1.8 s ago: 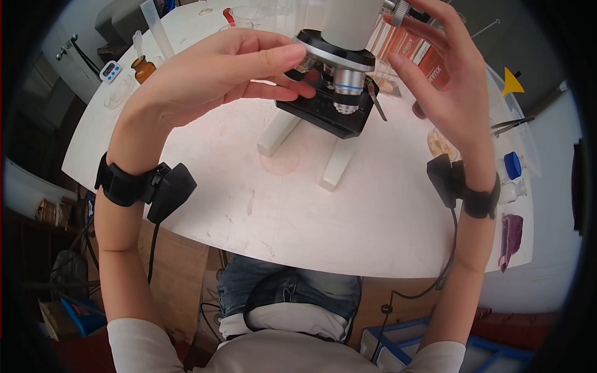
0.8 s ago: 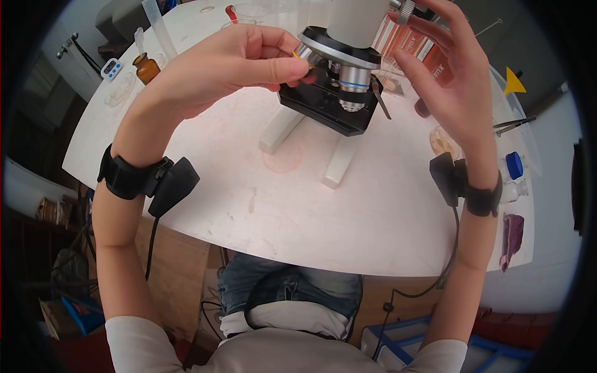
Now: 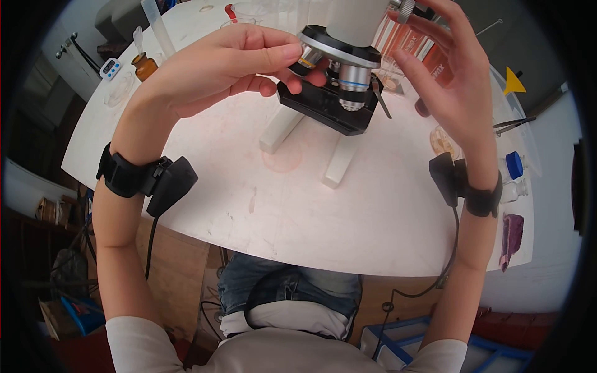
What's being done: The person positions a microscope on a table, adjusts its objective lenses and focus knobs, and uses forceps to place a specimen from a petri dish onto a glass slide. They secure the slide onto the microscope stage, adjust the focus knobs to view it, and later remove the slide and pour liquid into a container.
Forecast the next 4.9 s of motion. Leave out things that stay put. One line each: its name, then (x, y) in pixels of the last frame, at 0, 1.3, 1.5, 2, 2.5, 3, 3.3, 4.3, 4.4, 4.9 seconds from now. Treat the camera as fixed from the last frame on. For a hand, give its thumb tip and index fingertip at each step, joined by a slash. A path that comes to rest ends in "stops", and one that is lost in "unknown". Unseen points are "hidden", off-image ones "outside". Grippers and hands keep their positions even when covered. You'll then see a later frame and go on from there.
white microscope: (338, 76) (338, 77) (338, 74) (334, 69) (340, 60) (344, 61) (343, 64) (341, 64) (341, 64) (347, 62)
left hand: (309, 49)/(316, 66) (318, 63)/(313, 76) (316, 55)/(317, 73) (303, 46)/(324, 74) (357, 70)/(313, 27) (331, 57)/(332, 25) (339, 56)/(338, 26) (330, 54)/(298, 24) (343, 56)/(309, 30) (361, 66)/(342, 55)

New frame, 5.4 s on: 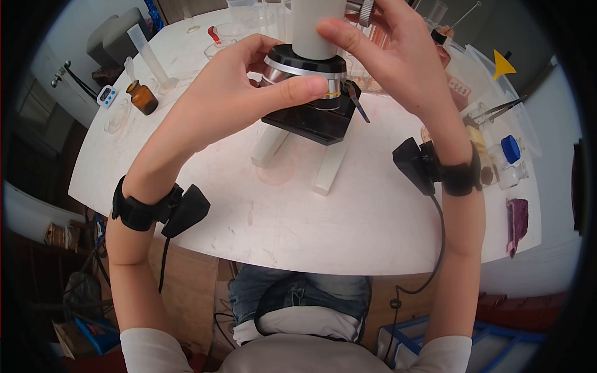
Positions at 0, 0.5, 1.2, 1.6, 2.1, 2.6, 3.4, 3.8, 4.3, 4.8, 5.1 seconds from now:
left hand: (329, 99)/(292, 66) (319, 77)/(302, 58) (319, 80)/(299, 55) (313, 75)/(299, 59) (279, 86)/(288, 89) (273, 93)/(259, 76) (327, 88)/(336, 107) (331, 104)/(327, 117) (224, 70)/(219, 72) (217, 74)/(228, 49) (229, 116)/(233, 79)
right hand: (322, 29)/outside (323, 25)/outside (322, 27)/outside (323, 25)/outside (322, 26)/outside (322, 26)/outside (326, 25)/outside (323, 25)/outside (362, 21)/outside (438, 57)/(427, 39) (427, 78)/(423, 70)

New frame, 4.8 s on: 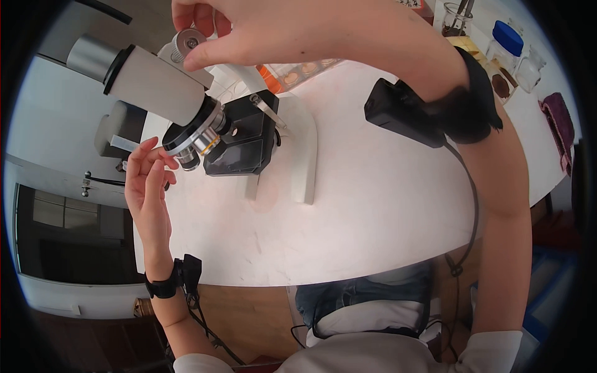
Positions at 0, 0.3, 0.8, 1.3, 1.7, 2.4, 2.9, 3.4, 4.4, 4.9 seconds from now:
clear glass slide: hidden hidden (250, 152) (233, 186) (211, 202) (439, 90) (442, 46) (437, 38) outside (445, 50)
left hand: (160, 162)/(158, 138) (190, 180)/(176, 153) (215, 179)/(208, 156) (194, 198)/(188, 196) (174, 214)/(169, 212) (199, 180)/(195, 173) (221, 184)/(205, 181) (218, 185)/(208, 183) (213, 187)/(205, 190) (218, 191)/(212, 182)
right hand: (213, 46)/(216, 28) (268, 49)/(274, 38) (290, 133)/(283, 120) (290, 147)/(274, 133) (299, 145)/(278, 143) (491, 110)/(490, 105) (451, 61)/(460, 76) (463, 32)/(470, 48) (439, 4)/(456, 21) (463, 50)/(473, 64)

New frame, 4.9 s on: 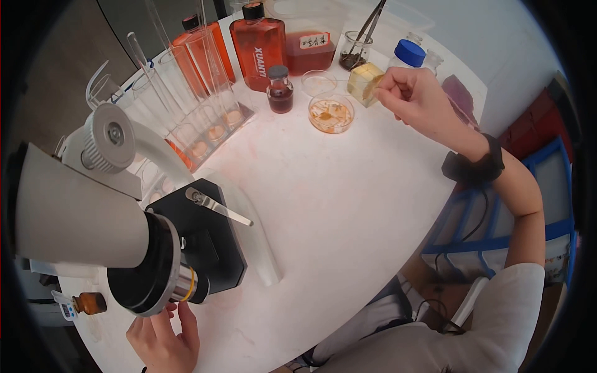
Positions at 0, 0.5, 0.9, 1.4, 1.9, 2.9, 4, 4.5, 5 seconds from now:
clear glass slide: (368, 90) (372, 107) (249, 272) (214, 267) (194, 277) (190, 274) hidden hidden hidden
metal forceps: (368, 28) (368, 28) (368, 28) (368, 28) (368, 28) (368, 28) (375, 24) (373, 21) (400, 17)
left hand: (178, 304)/(167, 298) (189, 305)/(171, 296) (196, 311)/(166, 283) (192, 316)/(147, 282) (173, 305)/(142, 273) (148, 275)/(152, 254) (149, 273)/(135, 269) (166, 280)/(155, 274) (176, 293)/(162, 291)
right hand: (383, 85)/(391, 94) (401, 116)/(411, 121) (301, 251)/(304, 262) (264, 240)/(235, 247) (248, 286)/(232, 268) (245, 255)/(231, 253) (392, 12)/(381, 4) (389, 7)/(389, 9) (422, 18)/(432, 22)

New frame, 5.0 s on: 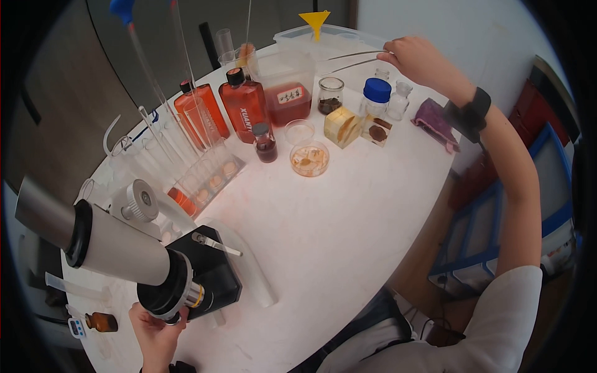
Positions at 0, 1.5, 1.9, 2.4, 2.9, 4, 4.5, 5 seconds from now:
clear glass slide: hidden hidden (182, 330) (147, 314) (150, 316) (151, 318) (150, 317) (190, 333)
metal forceps: (362, 58) (364, 78) (366, 72) (356, 72) (355, 74) (354, 81) (356, 81) (380, 71)
left hand: (185, 309)/(173, 306) (203, 338)/(196, 324) (178, 350)/(162, 330) (142, 331)/(137, 322) (146, 329)/(139, 318) (145, 333)/(138, 328) (126, 326)/(127, 326) (165, 349)/(165, 346)
right hand: (383, 54)/(393, 54) (385, 88)/(390, 84) (394, 84)/(396, 80) (392, 88)/(394, 84) (389, 89)/(392, 86) (390, 95)/(394, 91) (392, 94)/(395, 92) (419, 92)/(417, 85)

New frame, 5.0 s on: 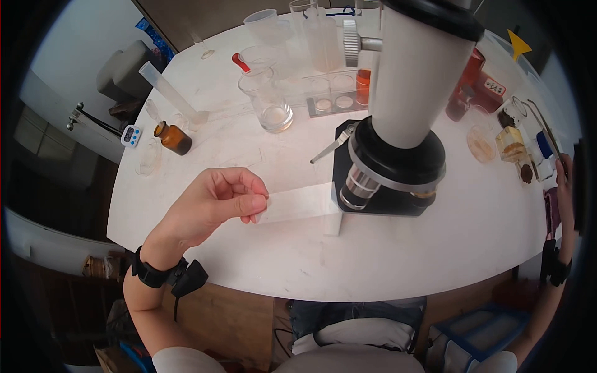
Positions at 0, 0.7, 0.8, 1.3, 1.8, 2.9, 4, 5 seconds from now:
clear glass slide: (297, 202) (351, 189) (352, 189) (357, 205) stops
metal forceps: (548, 132) (548, 141) (547, 140) (547, 133) (516, 154) (504, 158) stops
left hand: (259, 200)/(260, 196) (334, 171)/(327, 156) (332, 168)/(326, 153) (308, 234)/(314, 200) unknown
right hand: (560, 177)/(562, 170) (561, 172)/(562, 168) (560, 171)/(561, 168) (558, 166)/(559, 161) (539, 180)/(540, 173) (528, 178)/(527, 174) stops

